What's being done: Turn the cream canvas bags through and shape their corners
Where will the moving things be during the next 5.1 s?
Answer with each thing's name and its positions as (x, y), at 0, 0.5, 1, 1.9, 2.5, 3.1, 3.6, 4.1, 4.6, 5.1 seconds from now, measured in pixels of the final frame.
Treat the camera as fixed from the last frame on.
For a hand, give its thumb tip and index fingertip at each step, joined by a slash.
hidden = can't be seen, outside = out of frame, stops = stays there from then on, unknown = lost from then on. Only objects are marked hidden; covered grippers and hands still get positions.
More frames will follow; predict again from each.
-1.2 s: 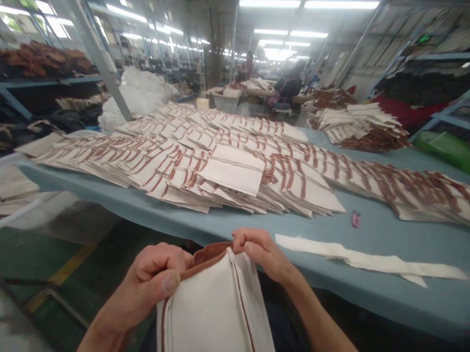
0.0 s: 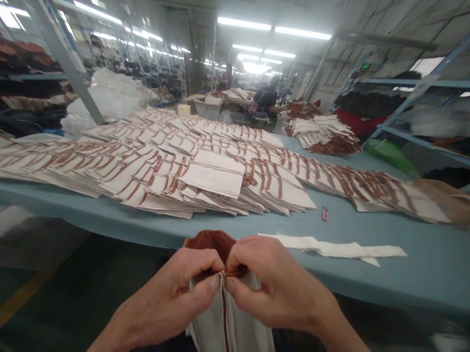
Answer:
cream canvas bag with brown lining: (226, 315) (211, 335) (215, 331) (218, 336) (215, 335) (212, 331) (211, 338) (215, 349) outside outside
left hand: (217, 277)/(212, 295) (206, 285)/(200, 304) (213, 281)/(208, 304) (213, 284)/(210, 299) (211, 286)/(209, 307) (213, 305)/(199, 310) (210, 307)/(196, 322) (199, 299)/(197, 318) (200, 295)/(197, 315) (205, 299)/(195, 316)
right hand: (232, 279)/(239, 286) (206, 298)/(222, 290) (214, 294)/(230, 292) (220, 286)/(229, 289) (217, 286)/(227, 290) (221, 298)/(225, 301) (212, 296)/(225, 309) (215, 290)/(223, 307) (213, 289)/(222, 308) (207, 305)/(218, 308)

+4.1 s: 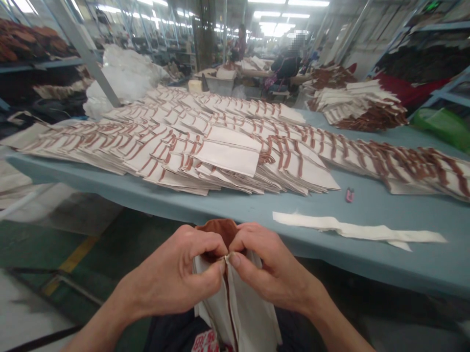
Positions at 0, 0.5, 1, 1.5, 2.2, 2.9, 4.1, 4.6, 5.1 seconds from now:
cream canvas bag with brown lining: (234, 303) (236, 309) (230, 310) (227, 314) (230, 316) (235, 317) (241, 307) (238, 311) (234, 307)
left hand: (217, 262)/(216, 277) (218, 259)/(215, 275) (223, 262)/(214, 275) (205, 265)/(211, 276) (202, 259)/(205, 268) (219, 251)/(215, 271) (216, 264)/(230, 267) (210, 265)/(226, 270) (214, 256)/(217, 273)
right hand: (233, 255)/(240, 270) (231, 254)/(239, 271) (225, 267)/(235, 271) (222, 267)/(234, 272) (228, 264)/(237, 268) (233, 261)/(247, 266) (232, 258)/(239, 265) (232, 276)/(240, 278) (241, 261)/(239, 271)

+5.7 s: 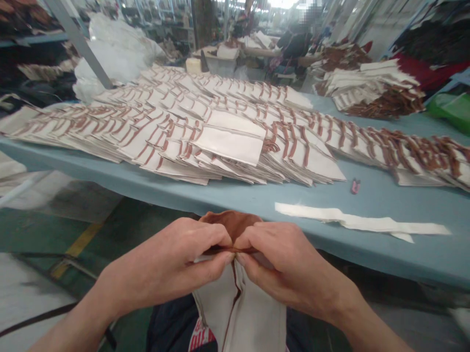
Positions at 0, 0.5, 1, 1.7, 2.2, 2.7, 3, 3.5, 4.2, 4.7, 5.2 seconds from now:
cream canvas bag with brown lining: (238, 298) (237, 314) (236, 299) (241, 298) (240, 288) (261, 296) (248, 292) (253, 286) (241, 286) (238, 288) (239, 282)
left hand: (222, 251)/(220, 267) (231, 264)/(220, 286) (230, 251)/(232, 269) (239, 248)/(223, 268) (209, 241)/(202, 263) (231, 259)/(241, 254) (244, 258)/(241, 258) (241, 249)/(239, 261) (237, 250)/(230, 265) (230, 246)/(235, 258) (235, 248)/(239, 257)
right hand: (243, 253)/(243, 267) (238, 270)/(256, 282) (247, 248)/(253, 267) (251, 250)/(247, 263) (271, 236)/(272, 240) (257, 261)/(266, 270) (253, 251)/(265, 258) (255, 249)/(259, 253) (258, 241)/(251, 256) (247, 252)/(252, 257) (251, 252)/(252, 258)

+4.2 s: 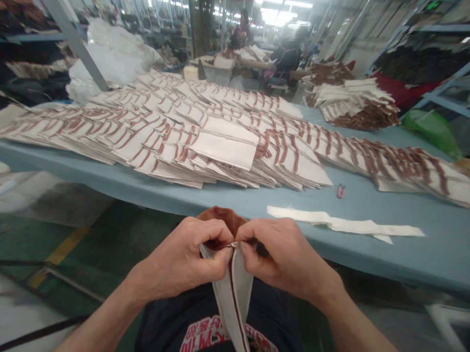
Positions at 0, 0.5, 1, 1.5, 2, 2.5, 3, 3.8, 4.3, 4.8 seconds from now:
cream canvas bag with brown lining: (232, 282) (230, 284) (230, 279) (234, 278) (234, 279) (233, 281) (231, 284) (237, 291) (248, 284) (239, 265)
left hand: (229, 249)/(222, 263) (222, 245)/(227, 256) (227, 247)/(231, 256) (218, 255)/(235, 252) (219, 246)/(230, 252) (219, 251)/(221, 265) (227, 251)/(224, 267) (242, 265)/(226, 281) (243, 255)/(233, 269) (214, 243)/(202, 252)
right hand: (248, 239)/(242, 254) (238, 251)/(243, 256) (242, 251)/(243, 256) (238, 252)/(241, 256) (243, 253)/(241, 262) (247, 251)/(245, 265) (246, 252)/(243, 269) (241, 258)/(256, 276) (248, 251)/(258, 263) (279, 220)/(272, 243)

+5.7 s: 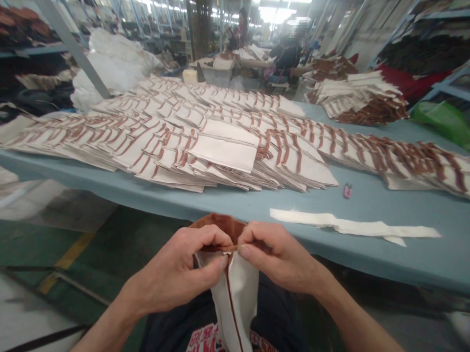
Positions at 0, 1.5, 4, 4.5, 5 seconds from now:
cream canvas bag with brown lining: (232, 284) (231, 288) (255, 251) (259, 243) (268, 240)
left hand: (223, 255)/(227, 261) (232, 245)/(226, 263) (261, 226)/(259, 228) (270, 209)/(267, 209) (278, 204)/(269, 212)

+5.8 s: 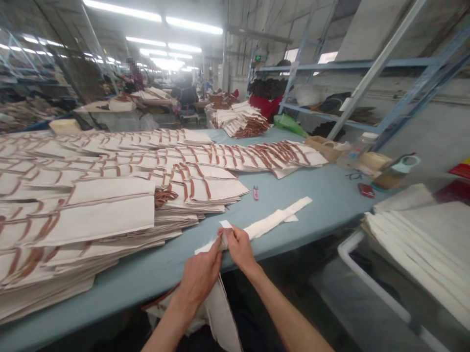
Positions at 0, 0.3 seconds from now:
white fabric strip: (226, 229) (249, 221)
right hand: (224, 225)/(220, 234) (252, 210)/(240, 217)

